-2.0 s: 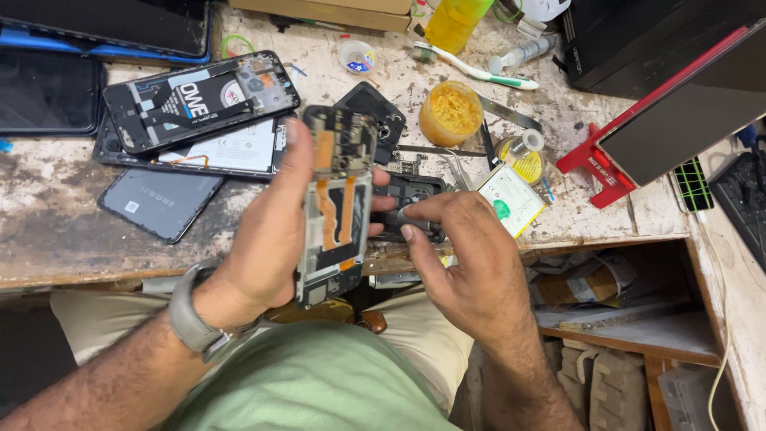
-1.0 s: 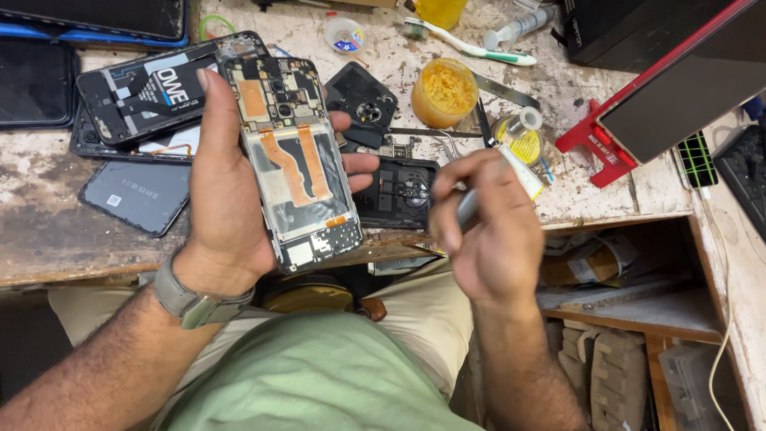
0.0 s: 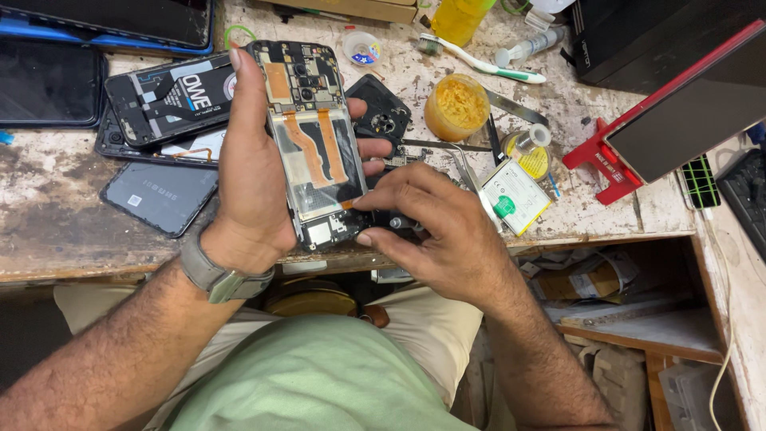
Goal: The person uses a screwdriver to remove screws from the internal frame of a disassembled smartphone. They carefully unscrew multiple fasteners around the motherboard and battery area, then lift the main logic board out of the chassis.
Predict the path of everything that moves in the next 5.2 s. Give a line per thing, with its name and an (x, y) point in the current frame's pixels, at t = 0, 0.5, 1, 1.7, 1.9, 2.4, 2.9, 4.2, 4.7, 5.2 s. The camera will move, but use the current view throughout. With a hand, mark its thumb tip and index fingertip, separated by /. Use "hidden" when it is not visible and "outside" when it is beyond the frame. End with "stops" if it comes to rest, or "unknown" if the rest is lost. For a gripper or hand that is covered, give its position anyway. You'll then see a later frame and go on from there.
smartphone chassis with orange flex cables: (308, 146) (309, 120) (307, 115) (306, 114) (307, 114) (302, 119) (306, 131) (307, 126) (313, 128) (320, 130)
silver precision screwdriver: (399, 223) (429, 201) (407, 212) (398, 211) (400, 214) (410, 215) (451, 195) (441, 197) (412, 199) (400, 176)
small black speaker cover with silver plate: (333, 229) (339, 203) (338, 199) (335, 198) (335, 198) (329, 205) (334, 215) (333, 205) (335, 209) (334, 216)
left hand: (219, 47)/(340, 82) (221, 23)/(338, 64) (218, 20)/(337, 60) (219, 18)/(343, 64) (223, 20)/(342, 63) (210, 22)/(334, 64) (211, 30)/(335, 65) (215, 28)/(331, 61) (221, 30)/(340, 67) (247, 30)/(345, 67)
right hand: (365, 242)/(367, 202) (465, 184)/(445, 169) (422, 211)/(425, 195) (388, 216)/(395, 179) (389, 214)/(394, 177) (422, 229)/(424, 205) (429, 202)/(419, 180) (396, 196)/(387, 168) (366, 225)/(364, 184) (364, 203)/(366, 197)

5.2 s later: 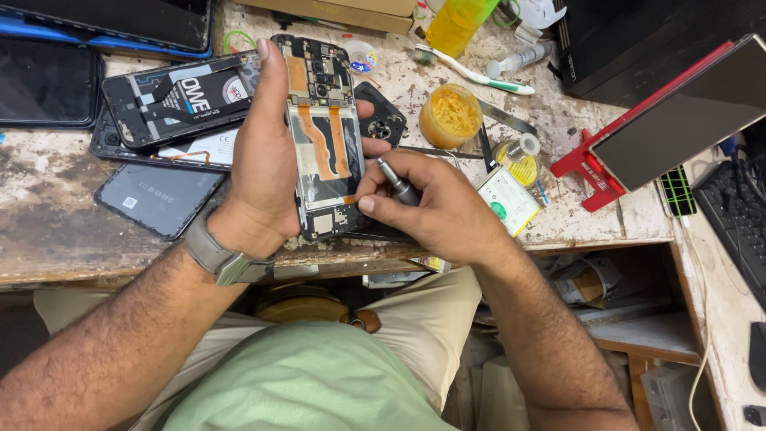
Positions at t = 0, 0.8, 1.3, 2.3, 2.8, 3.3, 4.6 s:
smartphone chassis with orange flex cables: (322, 138) (326, 138) (327, 140) (323, 136) (330, 140) (338, 121) (294, 105)
silver precision screwdriver: (399, 183) (399, 201) (389, 205) (383, 213) (405, 212) (413, 196) (465, 181)
small black speaker cover with silver plate: (334, 221) (333, 220) (331, 224) (328, 220) (333, 222) (343, 206) (333, 186)
left hand: (255, 40)/(347, 77) (260, 47)/(349, 77) (267, 48)/(351, 80) (260, 42)/(349, 72) (267, 44)/(358, 74) (337, 109)/(380, 128) (328, 111)/(341, 104)
right hand: (363, 209)/(365, 203) (363, 239)/(368, 196) (358, 241)/(359, 203) (358, 238)/(345, 199) (374, 232)/(360, 200) (376, 218)/(370, 189) (467, 186)/(487, 145)

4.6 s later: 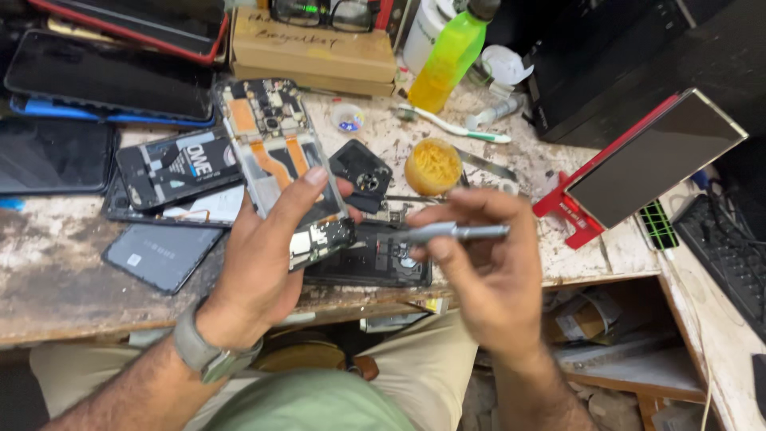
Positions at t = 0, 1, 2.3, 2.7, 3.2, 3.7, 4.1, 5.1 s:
smartphone chassis with orange flex cables: (285, 171) (284, 169) (280, 173) (294, 182) (295, 178) (293, 178) (213, 174) (241, 182)
silver precision screwdriver: (440, 232) (406, 234) (428, 218) (467, 208) (391, 251) (401, 228) (428, 204) (401, 261)
small black speaker cover with silver plate: (321, 241) (327, 241) (318, 238) (325, 247) (326, 252) (329, 243) (331, 249) (337, 262)
left hand: (315, 175)/(328, 167) (325, 183)/(328, 171) (307, 175)/(321, 164) (315, 180)/(331, 169) (321, 182)/(329, 163) (308, 172)/(328, 159) (216, 166)/(261, 154) (229, 191)/(291, 174)
right hand: (442, 237)/(458, 200) (391, 252)/(413, 214) (429, 234)/(455, 202) (463, 186)/(447, 189) (351, 268)/(344, 230) (366, 245)/(369, 226) (385, 222)/(387, 206) (357, 261)/(358, 246)

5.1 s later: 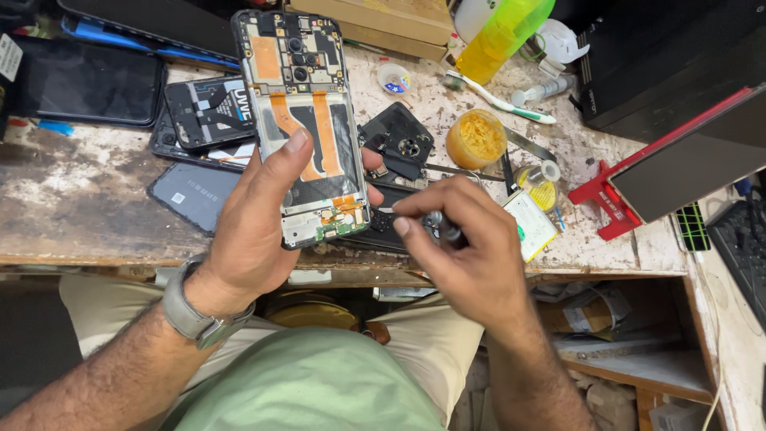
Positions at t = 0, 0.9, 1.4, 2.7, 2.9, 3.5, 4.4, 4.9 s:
smartphone chassis with orange flex cables: (303, 129) (340, 137) (356, 152) (330, 162) (336, 204) (344, 241) (334, 253) (332, 266)
silver precision screwdriver: (448, 230) (399, 245) (397, 244) (463, 226) (477, 222) (458, 209) (456, 217) (431, 230)
cracked black display panel: hidden hidden hidden (344, 163) (339, 204) (345, 241) (336, 253) (334, 267)
left hand: (294, 136)/(349, 127) (323, 146)/(368, 144) (336, 150)/(376, 137) (348, 144)/(365, 90) (308, 171)/(399, 137) (304, 220)/(394, 242) (302, 227)/(394, 254) (311, 250)/(374, 254)
right hand: (402, 225)/(405, 210) (387, 248)/(374, 224) (394, 259)/(390, 237) (344, 289)/(364, 236) (416, 209)/(427, 181) (410, 193)/(420, 160) (404, 208)/(417, 176) (393, 227)/(413, 192)

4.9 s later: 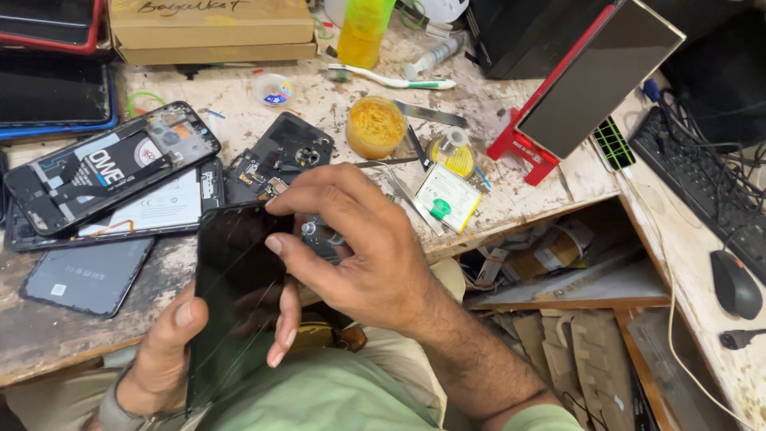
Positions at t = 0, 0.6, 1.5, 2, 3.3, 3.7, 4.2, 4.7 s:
smartphone chassis with orange flex cables: (235, 305) (246, 303) (248, 342) (264, 351) (276, 363) (274, 362) (269, 358) (265, 352)
silver precision screwdriver: (321, 238) (340, 196) (356, 236) (364, 260) (399, 320) (398, 324) (371, 327) (383, 324)
cracked black display panel: (237, 305) (251, 302) (258, 340) (272, 350) (298, 372) (296, 373) (285, 367) (285, 363)
left hand: (191, 301)/(289, 273) (221, 280)/(309, 257) (264, 314)/(324, 266) (279, 327)/(327, 282) (304, 369)/(326, 282) (302, 366)/(327, 285) (301, 344)/(324, 279) (297, 344)/(324, 281)
right hand: (280, 247)/(286, 206) (291, 261)/(320, 209) (308, 289)/(336, 249) (317, 301)/(333, 258) (352, 315)/(362, 294) (350, 309)/(353, 297) (336, 297)/(334, 287) (354, 295)/(335, 289)

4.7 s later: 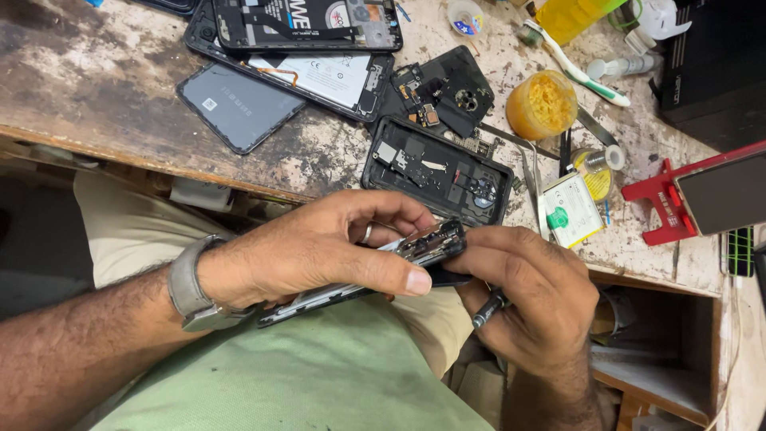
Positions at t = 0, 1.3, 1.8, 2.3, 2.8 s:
smartphone chassis with orange flex cables: (365, 273) (333, 241) (333, 114) (356, 82) (433, 85)
silver precision screwdriver: (490, 309) (508, 348) (572, 352) (512, 300) (463, 257)
cracked black display panel: (377, 293) (367, 293) (414, 271) (464, 262) (406, 335)
left hand: (416, 285)/(437, 236) (397, 237)/(422, 188) (294, 35)/(387, 50) outside (282, 202)/(451, 38)
right hand: (464, 265)/(464, 252) (481, 291)/(481, 277) (504, 288)/(543, 281) (483, 267)/(471, 220) (402, 272)/(392, 259)

